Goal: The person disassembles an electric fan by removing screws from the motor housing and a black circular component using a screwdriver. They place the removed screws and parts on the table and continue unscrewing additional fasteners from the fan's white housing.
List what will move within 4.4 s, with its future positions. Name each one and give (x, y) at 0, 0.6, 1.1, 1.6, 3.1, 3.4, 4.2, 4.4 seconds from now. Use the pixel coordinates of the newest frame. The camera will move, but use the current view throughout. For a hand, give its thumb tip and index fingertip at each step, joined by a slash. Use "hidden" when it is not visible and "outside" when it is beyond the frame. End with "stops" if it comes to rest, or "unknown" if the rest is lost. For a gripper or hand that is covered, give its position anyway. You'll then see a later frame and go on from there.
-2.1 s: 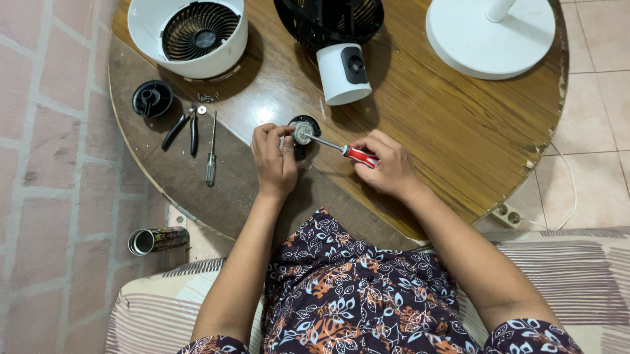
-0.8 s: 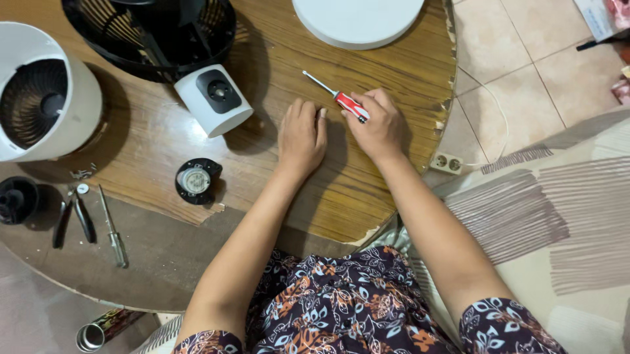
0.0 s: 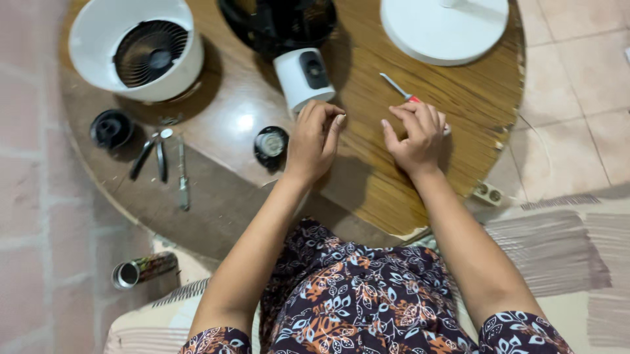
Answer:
red and white handled screwdriver: (411, 99) (411, 99) (411, 99) (411, 99) (390, 108) (332, 121) (270, 148) (268, 146)
black plastic mount with small silver motor: (271, 147) (254, 157) (239, 147) (242, 148) (270, 139) (242, 142) (223, 149) (220, 150)
left hand: (340, 118)/(337, 114) (164, 146)/(160, 142) (130, 176)/(130, 174) (116, 181)/(116, 179) (280, 143)/(259, 129) (254, 145)/(234, 135) (228, 147)/(207, 134) (220, 147)/(205, 138)
right hand: (385, 123)/(392, 111) (234, 168)/(226, 143) (220, 151)/(217, 138) (224, 158)/(213, 131) (389, 117)/(395, 103) (334, 132)/(336, 114) (276, 154)/(270, 139) (272, 152)/(266, 136)

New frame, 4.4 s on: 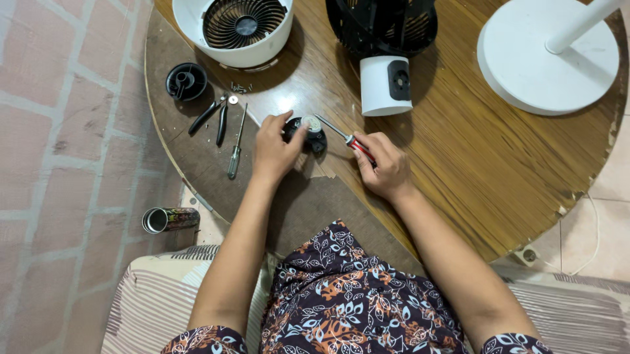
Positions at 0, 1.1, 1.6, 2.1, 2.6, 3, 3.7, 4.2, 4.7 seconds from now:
red and white handled screwdriver: (354, 144) (329, 124) (330, 122) (329, 123) (329, 122) (329, 124) (330, 123) (333, 125) (344, 127)
small metal screw: hidden (234, 108) (210, 120) (210, 132) (212, 131) hidden hidden hidden hidden
left hand: (303, 128)/(290, 115) (229, 110)/(225, 100) (205, 128)/(204, 122) (208, 134)/(201, 129) (208, 131)/(194, 125) (198, 124)/(190, 103) (215, 113)/(202, 100) (264, 103)/(255, 95) (316, 126)/(297, 107)
right hand: (357, 150)/(358, 134) (332, 132)/(332, 114) (332, 128)/(333, 113) (331, 129)/(331, 114) (331, 129)/(331, 114) (331, 130)/(332, 114) (332, 130)/(333, 115) (336, 131)/(337, 116) (345, 133)/(347, 119)

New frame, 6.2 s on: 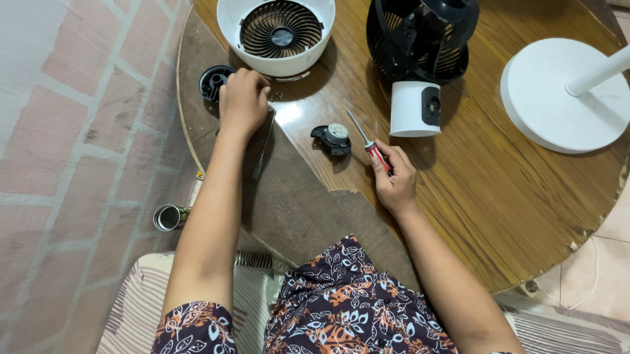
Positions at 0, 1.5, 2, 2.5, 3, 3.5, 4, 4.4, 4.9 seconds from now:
red and white handled screwdriver: (373, 149) (370, 144) (370, 144) (369, 146) (369, 147) (371, 148) (381, 159) (398, 167) (390, 170)
black plastic mount with small silver motor: (333, 139) (333, 139) (333, 139) (333, 139) (333, 139) (331, 136) (351, 135) (353, 133) (352, 142)
left hand: (267, 88)/(264, 86) (233, 135)/(237, 130) (220, 134)/(233, 126) (236, 137)/(237, 134) (259, 101)/(252, 100) (331, 138)/(310, 132) (349, 143)/(333, 127) (344, 139)/(337, 125) (341, 138)/(340, 130)
right hand: (374, 156)/(377, 143) (371, 150)/(375, 137) (371, 151)/(374, 137) (371, 151)/(374, 139) (371, 153)/(375, 140) (372, 155)/(376, 140) (384, 165)/(387, 152) (400, 173)/(404, 160) (393, 177)/(395, 162)

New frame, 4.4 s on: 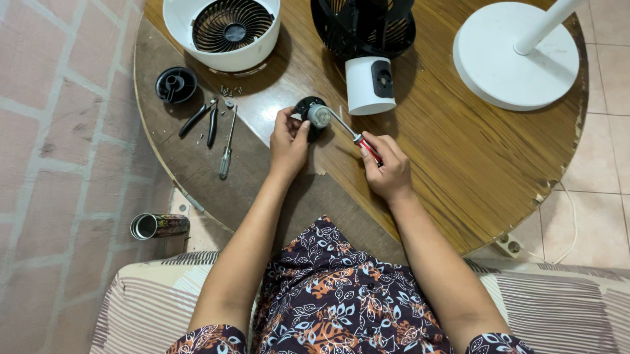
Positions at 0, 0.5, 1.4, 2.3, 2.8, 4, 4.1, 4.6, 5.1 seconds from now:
red and white handled screwdriver: (360, 142) (354, 146) (353, 147) (358, 158) stops
black plastic mount with small silver motor: (313, 116) (312, 125) (311, 125) (314, 131) stops
left hand: (307, 123)/(297, 111) (302, 123)/(300, 115) (306, 128)/(304, 118) (321, 141)/(313, 118) stops
right hand: (364, 148)/(365, 134) (357, 152)/(356, 137) (356, 156)/(357, 139) (359, 161)/(347, 159) (358, 169)/(358, 143) (368, 164)/(370, 150) (364, 164)/(369, 151) (371, 168)/(368, 153) (377, 158)/(358, 156)

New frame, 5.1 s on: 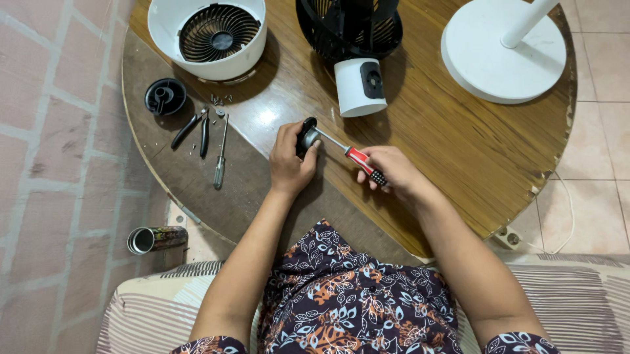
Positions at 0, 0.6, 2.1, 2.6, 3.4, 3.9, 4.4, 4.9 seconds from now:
right hand: (372, 158)/(353, 156) (363, 170)/(357, 155) (367, 165)/(360, 146) (368, 152)/(351, 150) (366, 161)/(357, 145) (364, 167)/(359, 143) (367, 165)/(360, 152) (359, 167)/(360, 147)

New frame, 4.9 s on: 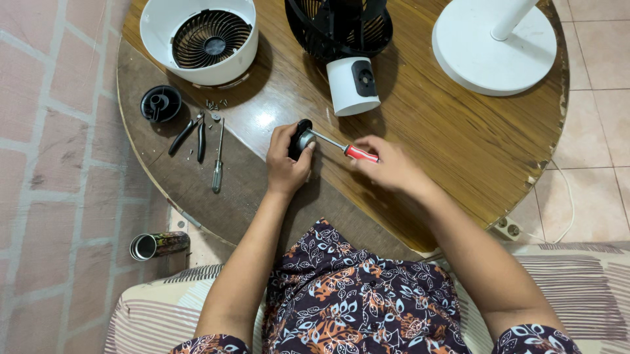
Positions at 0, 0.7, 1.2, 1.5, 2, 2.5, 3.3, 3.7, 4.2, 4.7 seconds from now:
right hand: (355, 163)/(357, 143) (358, 155)/(354, 151) (369, 164)/(366, 143) (367, 152)/(356, 154) (355, 163)/(359, 143) (369, 163)/(370, 145) (361, 161)/(362, 135) (364, 161)/(363, 145) (371, 165)/(369, 149) (369, 165)/(366, 149)

